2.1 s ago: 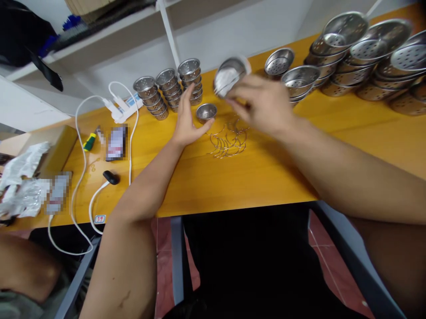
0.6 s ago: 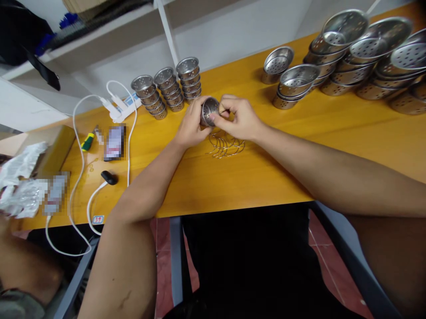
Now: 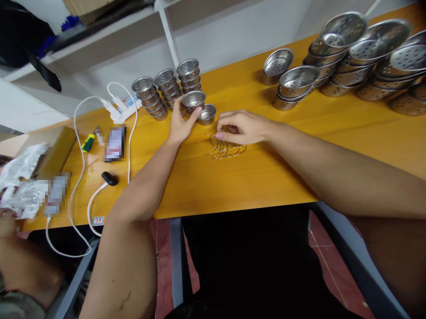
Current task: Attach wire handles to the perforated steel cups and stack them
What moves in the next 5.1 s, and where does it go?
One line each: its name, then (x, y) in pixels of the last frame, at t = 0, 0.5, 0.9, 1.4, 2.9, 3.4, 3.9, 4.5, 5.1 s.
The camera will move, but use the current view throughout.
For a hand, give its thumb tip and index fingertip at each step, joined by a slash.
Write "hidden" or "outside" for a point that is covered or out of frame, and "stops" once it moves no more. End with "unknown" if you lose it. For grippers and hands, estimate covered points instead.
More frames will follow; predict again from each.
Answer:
perforated steel cup: (193, 100) (203, 105) stops
perforated steel cup: (299, 81) (299, 81) (299, 81) (299, 81) hidden (287, 81) (213, 103) (208, 112) (209, 113)
left hand: (198, 113)/(188, 95) (206, 118)/(198, 103) (207, 119)/(200, 105) (205, 120)/(200, 98) (207, 127)/(195, 99) (207, 127)/(195, 99) (214, 126)/(203, 88) (216, 129)/(211, 98) (216, 129)/(212, 98)
right hand: (213, 137)/(222, 136) (213, 123)/(206, 107) (213, 123)/(207, 110) (212, 124)/(203, 114) unknown

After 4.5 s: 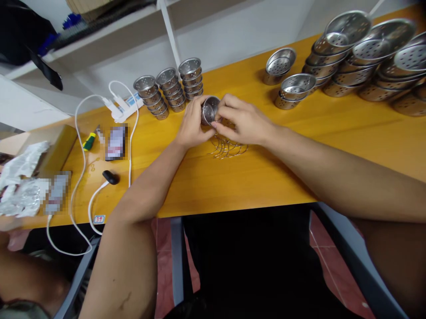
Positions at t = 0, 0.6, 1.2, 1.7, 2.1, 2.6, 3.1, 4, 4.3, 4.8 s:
perforated steel cup: (211, 111) (211, 112) (192, 97) (203, 101) (203, 103) (204, 105) (204, 99) stops
perforated steel cup: (297, 86) (297, 86) (297, 86) (297, 86) (297, 86) (297, 86) (297, 86) (241, 75) (210, 112) (211, 109)
left hand: (217, 128)/(213, 98) (217, 128)/(214, 97) (198, 108)/(187, 83) (204, 115)/(197, 95) (203, 117)/(196, 97) (205, 116)/(199, 101) (208, 123)/(196, 95) (212, 121)/(193, 84) (218, 129)/(212, 94) (220, 126)/(213, 96)
right hand: (209, 128)/(208, 124) (211, 127)/(224, 126) (218, 119)/(221, 115) (215, 127)/(209, 96) (214, 126)/(208, 105) (213, 126)/(206, 98) (232, 107)/(231, 84) (237, 95)/(232, 93) (207, 131)/(206, 132) (209, 125)/(210, 124)

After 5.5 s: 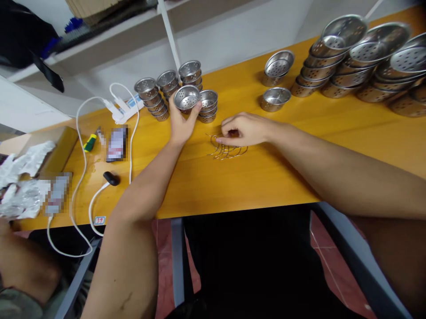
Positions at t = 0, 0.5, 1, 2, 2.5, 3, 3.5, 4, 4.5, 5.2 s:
perforated steel cup: (187, 98) (192, 97) (198, 100) (200, 100) (201, 102) (200, 102) (202, 101) (199, 98) (211, 93) (211, 93)
perforated steel cup: (276, 99) (276, 99) (276, 99) (276, 99) (276, 99) (276, 99) (276, 99) (272, 98) (269, 96) (209, 110)
left hand: (196, 108)/(181, 90) (195, 109)/(188, 93) (202, 111)/(194, 96) (206, 117)/(192, 85) (207, 121)/(192, 87) (207, 121)/(189, 88) (206, 121)/(196, 96) (207, 121)/(188, 95) (210, 126)/(194, 94) (215, 126)/(204, 90)
right hand: (215, 140)/(231, 137) (212, 128)/(209, 100) (212, 132)/(205, 100) (210, 134)/(201, 101) (210, 133)/(201, 102) (210, 130)/(200, 102) (210, 132)/(199, 104) (265, 113)/(278, 95) (265, 101)/(271, 100) (208, 129)/(200, 120)

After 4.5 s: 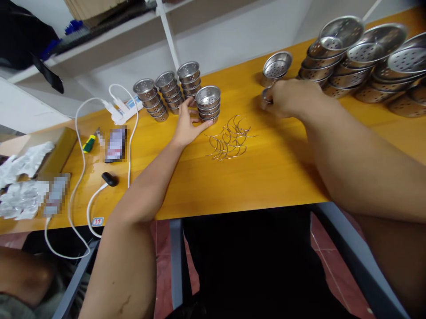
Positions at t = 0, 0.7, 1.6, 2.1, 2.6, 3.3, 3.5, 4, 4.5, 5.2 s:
perforated steel cup: (268, 97) (208, 111) (211, 108) (182, 98) (186, 92) (202, 96) (202, 95) (204, 97) (213, 86) (213, 86)
perforated steel cup: (277, 66) (277, 66) (277, 66) (277, 66) (277, 66) (277, 66) (277, 66) (277, 66) (275, 67) (263, 76)
perforated steel cup: (269, 80) (269, 80) (269, 80) (269, 80) (269, 80) (269, 80) (269, 80) (269, 80) (264, 84) (251, 91)
left hand: (210, 127)/(193, 96) (214, 127)/(202, 91) (216, 127)/(209, 94) (193, 106)/(172, 87) (189, 103)/(175, 88) (201, 111)/(191, 80) (197, 109)/(193, 86) (205, 118)/(191, 88) (206, 120)/(197, 105) (211, 121)/(208, 121)
right hand: (264, 103)/(270, 101) (207, 130)/(199, 121) (208, 122)/(213, 126) (218, 139)/(228, 137) (214, 128)/(208, 105) (211, 129)/(203, 92) (211, 131)/(204, 92) (216, 117)/(217, 78) (260, 97)/(265, 78) (254, 92)/(256, 85)

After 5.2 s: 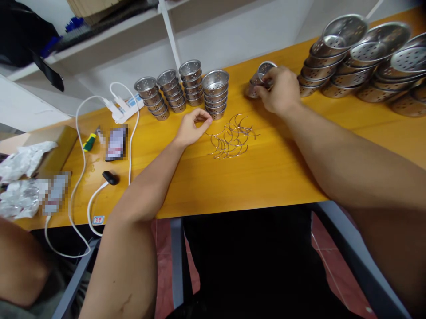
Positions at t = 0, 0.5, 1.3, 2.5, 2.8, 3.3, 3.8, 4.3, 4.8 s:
perforated steel cup: (215, 83) (215, 83) (215, 83) (215, 83) (215, 83) (215, 77) (212, 72) (218, 60) (218, 60)
perforated steel cup: (264, 74) (261, 77) (208, 113) (193, 105) (209, 109) (218, 111) (216, 112) (215, 113) (206, 114)
left hand: (212, 120)/(209, 120) (213, 121)/(210, 122) (202, 104)/(213, 111) (172, 94)/(194, 103) (201, 112)/(202, 105) (210, 121)/(211, 109) (212, 122)/(205, 114) (215, 129)/(207, 106) (212, 126)/(199, 104)
right hand: (256, 91)/(258, 84) (256, 82)/(254, 82) (212, 130)/(211, 127) (216, 144)/(225, 140) (213, 130)/(211, 113) (214, 127)/(219, 124) (214, 121)/(210, 118) (215, 122)/(212, 121) (247, 97)/(247, 88)

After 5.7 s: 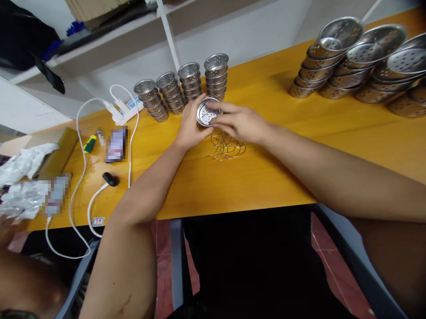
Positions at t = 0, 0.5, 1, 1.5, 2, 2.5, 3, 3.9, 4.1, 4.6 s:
perforated steel cup: (208, 113) (210, 116) (211, 116) (213, 115) (195, 104) (205, 110) (207, 110) stops
perforated steel cup: (341, 35) (341, 35) (341, 35) (341, 35) (341, 35) (341, 35) (341, 35) (341, 35) (332, 32) (333, 33)
left hand: (218, 129)/(206, 95) (220, 131)/(212, 104) (216, 130)/(212, 105) (218, 131)/(214, 104) (202, 117)/(188, 95) (209, 122)/(199, 101) (209, 121)/(201, 99) (212, 127)/(201, 99) (212, 127)/(202, 102) (212, 128)/(202, 103)
right hand: (215, 126)/(205, 125) (209, 129)/(209, 128) (210, 128)/(223, 129) (210, 126)/(228, 126) (216, 134)/(221, 131) (216, 127)/(208, 108) (215, 127)/(208, 104) unknown

